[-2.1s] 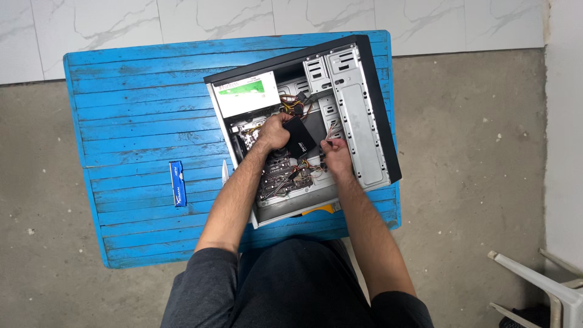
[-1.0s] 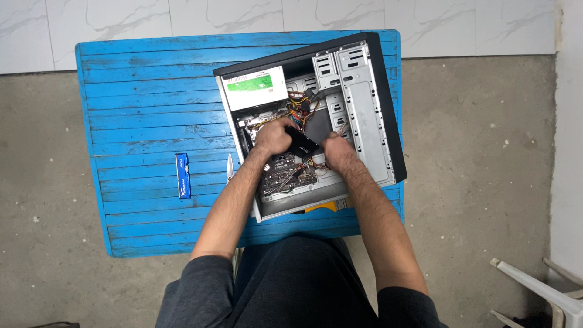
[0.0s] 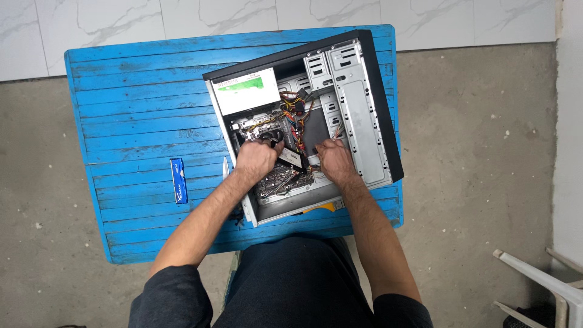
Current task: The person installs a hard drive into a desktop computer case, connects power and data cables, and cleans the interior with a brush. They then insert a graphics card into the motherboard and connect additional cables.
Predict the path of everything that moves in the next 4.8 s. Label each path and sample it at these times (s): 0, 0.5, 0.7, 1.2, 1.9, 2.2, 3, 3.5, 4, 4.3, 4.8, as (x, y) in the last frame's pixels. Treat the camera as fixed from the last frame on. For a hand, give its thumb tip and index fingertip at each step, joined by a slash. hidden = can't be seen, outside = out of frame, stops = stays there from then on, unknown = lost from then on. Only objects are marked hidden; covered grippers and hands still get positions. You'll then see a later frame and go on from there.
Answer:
black solid-state drive: (291, 157) (290, 153) (287, 156) (288, 157) (294, 146) (300, 135) (299, 136) (299, 136) (300, 135) (300, 136) (296, 149)
left hand: (273, 153)/(282, 141) (279, 151)/(275, 141) (275, 152)/(272, 142) (278, 155)/(281, 145) (295, 152)/(292, 141) (300, 140)/(297, 125) (298, 136)/(291, 123) (296, 137)/(291, 123) (296, 136)/(291, 125) (297, 137)/(290, 125) (288, 151)/(284, 145)

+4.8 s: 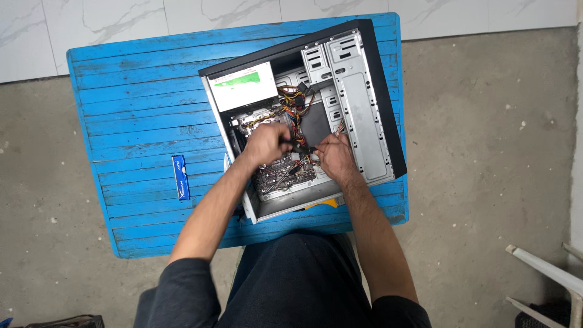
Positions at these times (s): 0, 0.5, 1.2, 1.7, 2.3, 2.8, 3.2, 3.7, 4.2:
black solid-state drive: (295, 148) (290, 150) (290, 156) (291, 159) (290, 159) (293, 157) (297, 150) (309, 128) (314, 129)
black drive cable with connector: (312, 149) (311, 151) (312, 151) (313, 153) (312, 152) (310, 151) (312, 151) (330, 157) (329, 157)
left hand: (286, 150)/(283, 144) (287, 159)/(283, 154) (288, 166)/(288, 153) (291, 173)/(292, 155) (290, 169)/(292, 156) (292, 168)/(296, 155) (295, 159)/(298, 151) (315, 129)/(316, 107) (323, 125)/(328, 111)
right hand: (317, 153)/(316, 149) (318, 154)/(316, 149) (318, 157)/(317, 156) (317, 158)/(317, 157) (316, 157)/(316, 156) (315, 156)/(316, 158) (319, 160)/(313, 140) (330, 165)/(339, 153) (330, 147)/(333, 141)

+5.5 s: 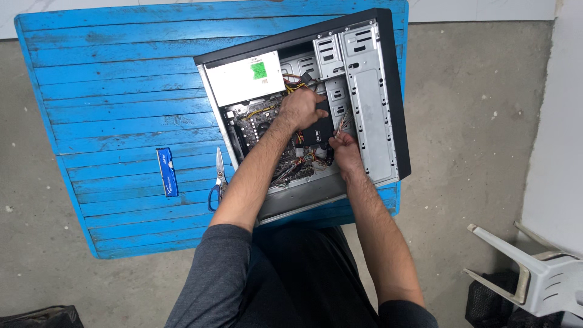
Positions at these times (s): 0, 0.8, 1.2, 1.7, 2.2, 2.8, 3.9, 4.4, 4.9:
left hand: (328, 118)/(322, 101) (325, 117)/(321, 97) (317, 117)/(314, 99) (315, 117)/(312, 98) (318, 118)/(317, 100) (321, 118)/(333, 105) (315, 124)/(308, 107) stops
right hand: (331, 138)/(332, 134) (340, 136)/(332, 137) (330, 141)/(328, 139) (332, 147)/(331, 144) (324, 148)/(327, 147) (329, 139)/(344, 126) (334, 133)/(334, 127) (339, 130)/(337, 132) (339, 130)/(339, 133)

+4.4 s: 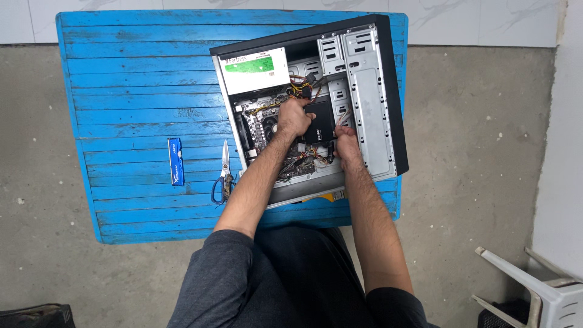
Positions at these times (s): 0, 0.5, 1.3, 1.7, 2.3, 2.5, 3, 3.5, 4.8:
left hand: (314, 116)/(308, 102) (314, 116)/(307, 102) (317, 115)/(310, 96) (314, 126)/(304, 100) (307, 128)/(298, 121) (308, 129)/(300, 120) (301, 134)/(309, 123) (314, 140)/(302, 131) (301, 113)/(297, 110)
right hand: (338, 128)/(336, 130) (339, 127)/(338, 131) (332, 140)/(332, 135) (327, 146)/(332, 145) (318, 131)/(328, 125) (319, 135)/(334, 124) (328, 135)/(339, 128) (326, 132)/(335, 132) (321, 126)/(342, 112)

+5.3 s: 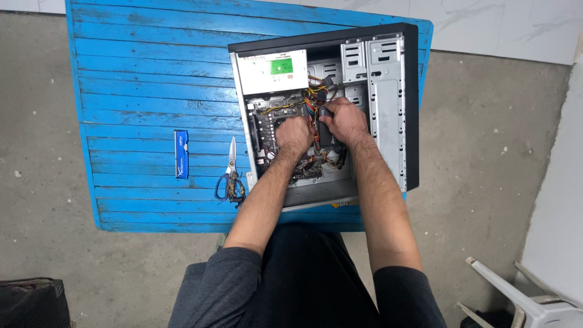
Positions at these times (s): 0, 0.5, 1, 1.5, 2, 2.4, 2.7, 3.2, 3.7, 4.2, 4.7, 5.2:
yellow-handled paintbrush: (335, 205) (335, 205) (335, 205) (335, 205) (335, 205) (335, 205) (335, 205) (323, 206) (423, 229) (351, 156) (391, 160) (404, 159)
open desktop computer case: (326, 117) (326, 117) (326, 117) (326, 117) (326, 117) (326, 117) (326, 117) (321, 121) (325, 131) (330, 126) stops
left hand: (314, 130)/(303, 132) (318, 133)/(313, 127) (333, 152)/(335, 119) (332, 153)/(334, 103) (334, 153)/(337, 104) (317, 141)/(311, 114) (273, 174)/(270, 167) (280, 200)/(280, 195) (282, 202)/(281, 196) (283, 202)/(281, 195) (321, 172)/(319, 163) (326, 164)/(315, 139)
right hand: (322, 120)/(326, 106) (336, 125)/(326, 106) (328, 180)/(330, 167) (326, 180)/(328, 166) (324, 179)/(327, 165) (347, 212)/(345, 209) (332, 212)/(328, 200) (328, 209)/(325, 200) (419, 226)/(421, 210) (345, 151)/(352, 144) (387, 155)/(394, 146) (401, 154)/(406, 146)

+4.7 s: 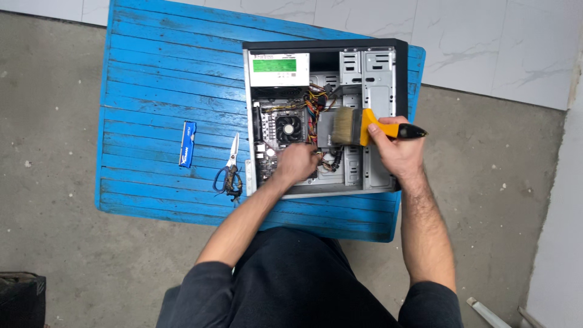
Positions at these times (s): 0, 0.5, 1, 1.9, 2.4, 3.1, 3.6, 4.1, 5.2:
yellow-handled paintbrush: (373, 128) (387, 127) (369, 153) (348, 139) (321, 132) (338, 115) (350, 144) (384, 136) (339, 123)
left hand: (315, 157)/(314, 151) (321, 155)/(312, 133) (325, 149)/(312, 140) (278, 172)/(276, 166) (280, 168)/(278, 162) (279, 167)/(276, 162) (291, 161)/(295, 148) (292, 171)/(300, 159) (301, 174)/(300, 163)
right hand: (371, 128)/(378, 123) (384, 129)/(390, 124) (364, 150)/(369, 150) (347, 152)/(352, 142) (329, 135)/(333, 129) (336, 128)/(341, 121) (350, 149)/(358, 141) (382, 144)/(391, 139) (337, 134)/(342, 128)

